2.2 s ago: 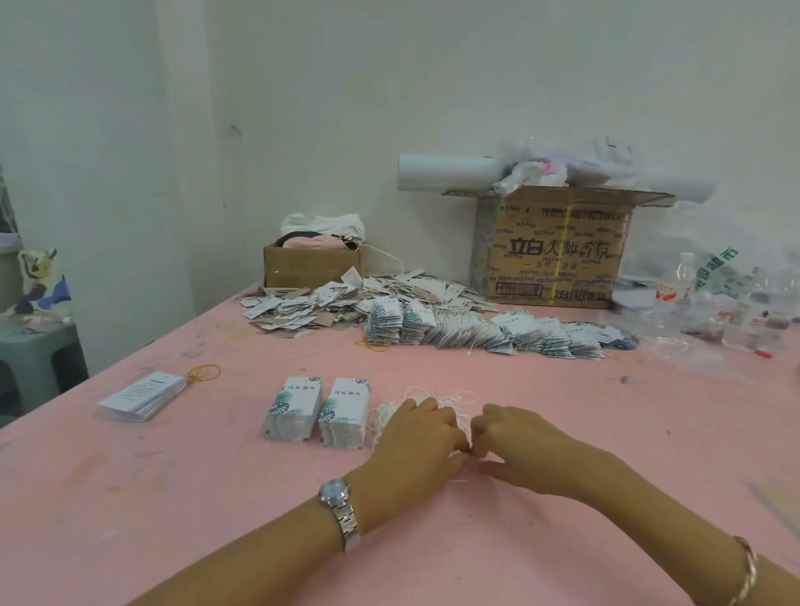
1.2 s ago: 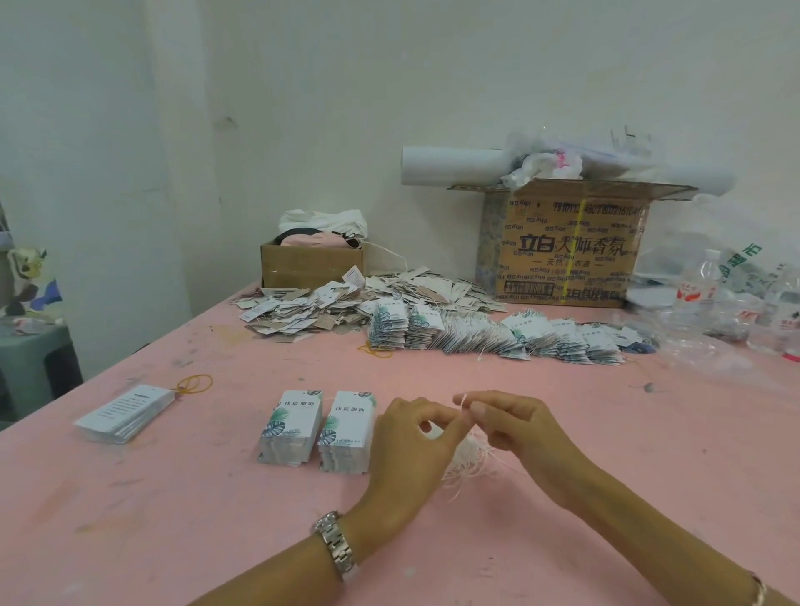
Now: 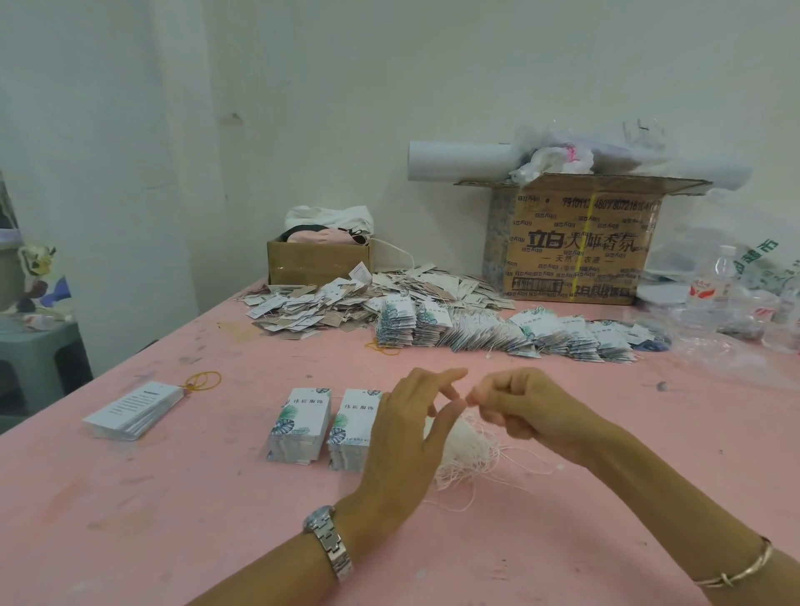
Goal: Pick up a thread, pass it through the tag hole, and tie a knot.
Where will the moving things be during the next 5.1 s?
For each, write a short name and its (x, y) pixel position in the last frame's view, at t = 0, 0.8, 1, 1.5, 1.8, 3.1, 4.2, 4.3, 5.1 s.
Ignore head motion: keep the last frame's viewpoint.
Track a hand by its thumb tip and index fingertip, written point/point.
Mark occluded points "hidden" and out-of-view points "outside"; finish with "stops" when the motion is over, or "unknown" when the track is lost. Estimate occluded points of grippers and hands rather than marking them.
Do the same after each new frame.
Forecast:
white thread: (469, 400) (462, 412) (463, 415) (458, 427) (460, 419) (459, 400) (466, 407) (466, 407) hidden
white leaf-print paper tag: (355, 416) (355, 416) (355, 416) (358, 409) (367, 386) (474, 454) (474, 473) (474, 473) (479, 479)
white leaf-print paper tag: (301, 412) (301, 412) (301, 412) (301, 412) (301, 412) (301, 412) (301, 412) (306, 414) (452, 430)
left hand: (464, 393)/(471, 372) (457, 393)/(452, 400) (391, 373)/(372, 359) (370, 392)/(343, 372) (368, 346)/(353, 339) (460, 410)/(456, 406) (314, 393)/(260, 401) (310, 391)/(260, 400) (450, 399)/(452, 385)
right hand: (469, 389)/(466, 406) (460, 423)/(468, 429) (466, 419)/(466, 426) (455, 435)/(463, 441) (459, 422)/(464, 429) (479, 382)/(454, 395) (457, 411)/(467, 420) (460, 412)/(468, 420) (465, 407)/(474, 410)

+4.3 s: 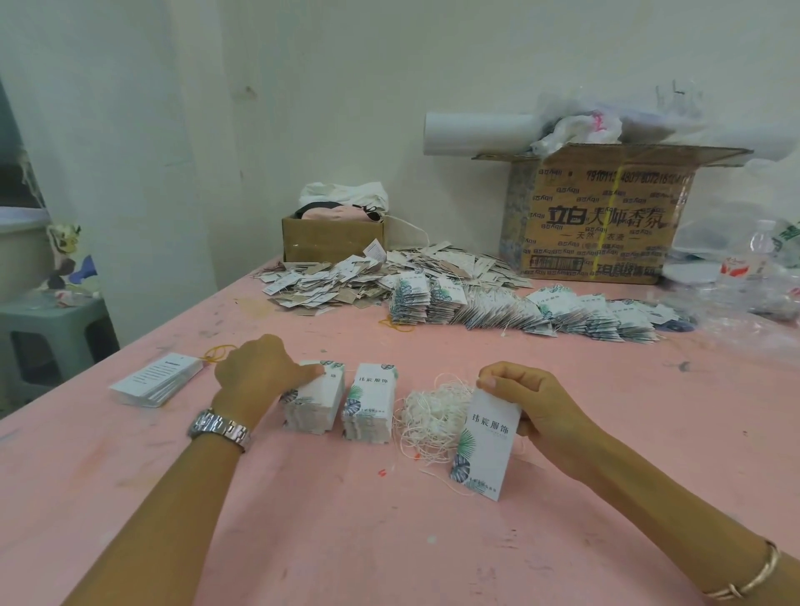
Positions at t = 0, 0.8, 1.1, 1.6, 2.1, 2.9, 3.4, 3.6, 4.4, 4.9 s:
white leaf-print paper tag: (485, 444) (498, 445) (506, 449) (506, 455) (510, 448) (506, 445) (489, 443) (490, 440) (483, 446) (476, 448)
white leaf-print paper tag: (319, 384) (467, 397) (479, 410) (491, 416) (480, 435) (489, 436) (482, 445) (482, 442) (476, 449) (471, 453)
left hand: (324, 364)/(276, 373) (463, 372)/(465, 359) (474, 384)/(476, 373) (481, 390)/(468, 363) (480, 384)/(479, 381) (446, 359)/(449, 366) (467, 376)/(468, 360) (477, 384)/(475, 377) (473, 393)/(474, 396) (476, 394)/(474, 399)
right hand: (473, 385)/(480, 394) (478, 380)/(486, 384) (480, 380)/(487, 384) (485, 377)/(482, 387) (474, 394)/(479, 396) (518, 392)/(513, 378) (504, 379)/(500, 365) (502, 376)/(503, 358) (483, 380)/(487, 360) (477, 391)/(481, 374)

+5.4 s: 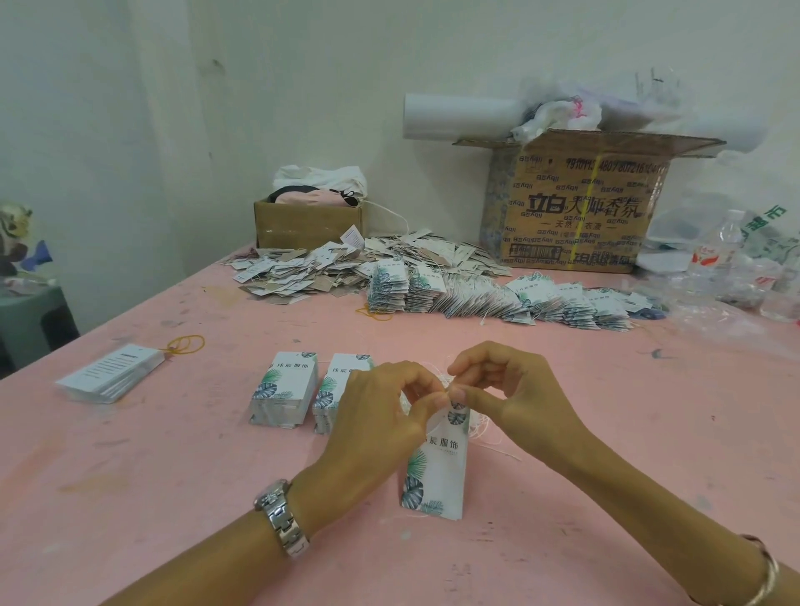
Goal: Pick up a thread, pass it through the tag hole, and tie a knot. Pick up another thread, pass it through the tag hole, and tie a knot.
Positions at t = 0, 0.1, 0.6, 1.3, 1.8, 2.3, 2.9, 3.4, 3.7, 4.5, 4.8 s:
white thread: (448, 392) (446, 393) (439, 379) (381, 345) (445, 317) (515, 351) stops
white leaf-print paper tag: (439, 457) (438, 461) (435, 445) (419, 425) (497, 343) (538, 380) (546, 387) hidden hidden (545, 388) (545, 388)
white leaf-print paper tag: (435, 462) (432, 474) (424, 474) (419, 427) (497, 343) (538, 380) (546, 387) hidden hidden (545, 388) (545, 388)
white thread: hidden hidden hidden hidden hidden hidden hidden (501, 415) (495, 380) (503, 362) (508, 362)
left hand: (450, 394)/(443, 400) (448, 394)/(443, 398) (437, 355)/(434, 358) (356, 310)/(367, 312) (434, 312)/(429, 314) (418, 360)/(411, 339) (412, 384)/(407, 359) (453, 386)/(452, 363) (488, 376)/(488, 341) (487, 383)/(490, 388) (490, 403)/(493, 397)
right hand: (447, 393)/(449, 373) (447, 393)/(449, 375) (465, 346)/(450, 356) (428, 409)/(431, 399) (506, 336)/(500, 327) (545, 373)/(544, 368) (551, 372)/(547, 373) (504, 405)/(506, 410) (500, 380)/(501, 384) (522, 336)/(512, 344) (529, 323)/(520, 336)

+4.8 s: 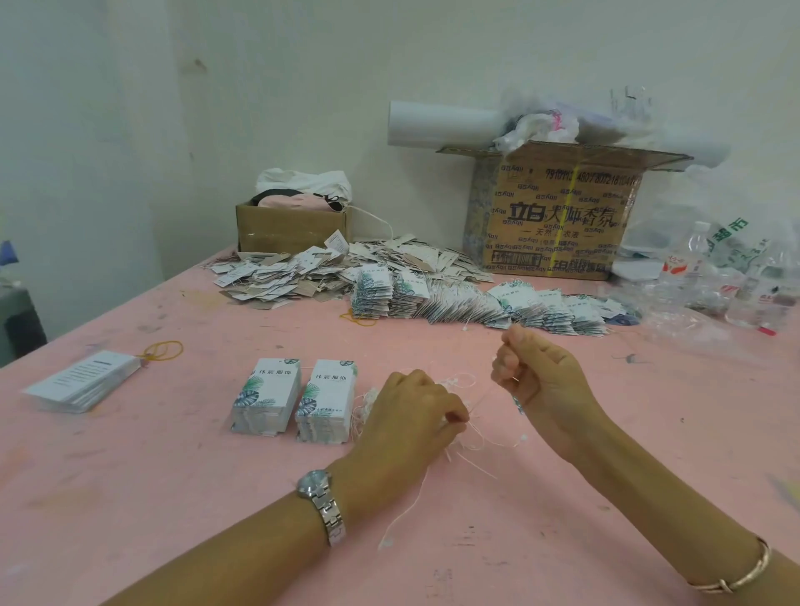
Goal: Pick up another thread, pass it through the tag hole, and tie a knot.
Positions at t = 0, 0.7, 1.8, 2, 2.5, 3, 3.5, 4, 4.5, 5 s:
white thread: (490, 369) (486, 340) (454, 367) (430, 369) (422, 375) (401, 364) (427, 376) stops
white leaf-print paper tag: (328, 387) (328, 387) (328, 387) (328, 387) (328, 396) (371, 376) (408, 390) (406, 394) stops
white leaf-print paper tag: (268, 382) (268, 382) (268, 382) (268, 382) (268, 382) (268, 382) (268, 382) (262, 376) (252, 356) (260, 350)
left hand: (472, 409)/(475, 403) (472, 394)/(472, 361) (360, 346)/(342, 323) (360, 392)/(336, 358) (354, 422)/(354, 402) (361, 394)/(370, 399) (286, 364)/(237, 358) (260, 355)/(232, 384) (247, 334)/(233, 374) (260, 326)/(241, 359)
right hand: (509, 330)/(502, 343) (500, 347)/(487, 348) (452, 365)/(459, 376) (430, 367)/(438, 377) (422, 372)/(427, 381) (401, 357)/(408, 373) (430, 372)/(439, 385) (427, 377)/(436, 390) stops

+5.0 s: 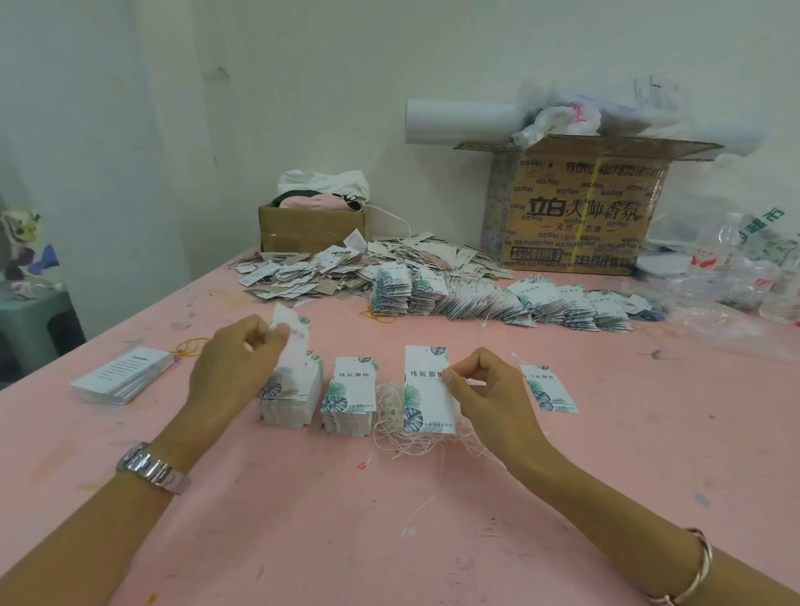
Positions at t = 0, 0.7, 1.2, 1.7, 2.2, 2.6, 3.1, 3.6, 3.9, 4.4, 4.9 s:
white thread: (442, 374) (430, 370) (424, 384) (435, 364) (433, 369) (431, 373) (428, 378) (446, 382) (456, 383) (466, 372) (462, 379)
white leaf-print paper tag: (429, 390) (417, 414) (410, 407) (409, 415) (424, 427) (425, 430) (424, 442) (427, 431) (441, 445) stops
white leaf-print paper tag: (289, 344) (412, 369) (405, 396) (406, 413) (422, 427) (424, 429) (422, 438) (424, 427) (426, 428) (430, 434) (434, 444)
left hand: (286, 322)/(268, 354) (405, 361)/(392, 394) (403, 360)/(397, 386) (401, 370)/(403, 392) (425, 383)/(422, 410) (422, 389)/(401, 359) (430, 388)/(428, 385) (411, 395)/(403, 395) (411, 376)/(408, 375) (453, 361)/(453, 344) (455, 373)/(455, 379)
right hand: (445, 371)/(455, 383) (435, 370)/(439, 381) (428, 388)/(431, 397) (439, 366)/(438, 368) (424, 385)/(431, 375) (433, 393)/(431, 385) (427, 394)/(430, 393) (480, 366)/(479, 373) (494, 362)/(500, 375) (484, 364)/(463, 358) (466, 364)/(461, 367)

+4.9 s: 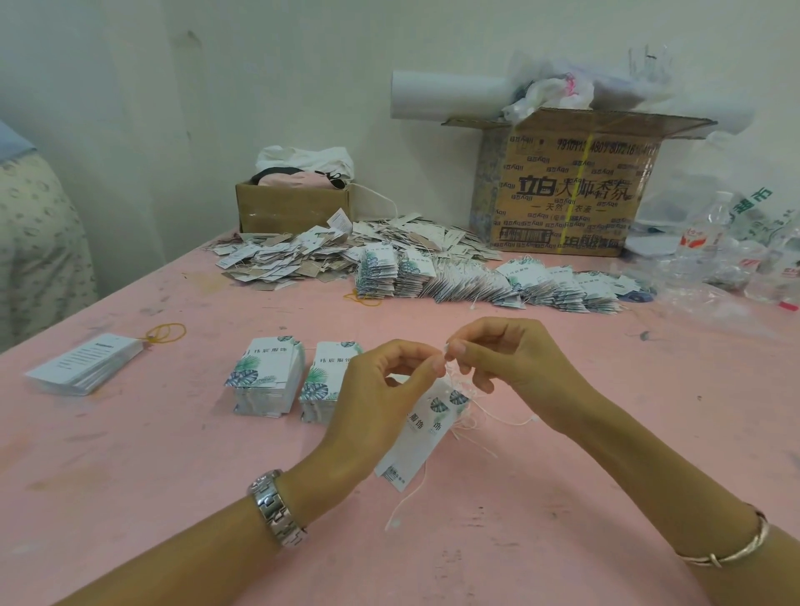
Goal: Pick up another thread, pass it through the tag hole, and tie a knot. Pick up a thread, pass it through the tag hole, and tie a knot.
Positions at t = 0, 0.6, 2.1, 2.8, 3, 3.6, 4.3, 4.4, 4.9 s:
white thread: (449, 364) (442, 362) (435, 377) (401, 337) (366, 326) (363, 315) (474, 305) (484, 314) (510, 342)
white leaf-print paper tag: (425, 437) (421, 442) (414, 448) (388, 428) (393, 420) (415, 381) (508, 334) (516, 343) (537, 362)
white leaf-print paper tag: (419, 434) (415, 437) (408, 444) (381, 423) (388, 417) (415, 381) (508, 334) (516, 343) (537, 362)
left hand: (441, 357)/(442, 363) (439, 356)/(438, 363) (431, 366)/(432, 374) (395, 311)/(399, 318) (352, 292)/(361, 301) (345, 303)/(349, 306) (381, 324)/(387, 328) (388, 331)/(393, 336) (401, 346)/(403, 348)
right hand: (453, 348)/(448, 351) (448, 351)/(446, 353) (433, 364)/(433, 366) (375, 422)/(411, 356) (386, 400)/(424, 357) (434, 365)/(427, 355) (522, 324)/(517, 317) (529, 332)/(522, 326) (555, 351)/(543, 351)

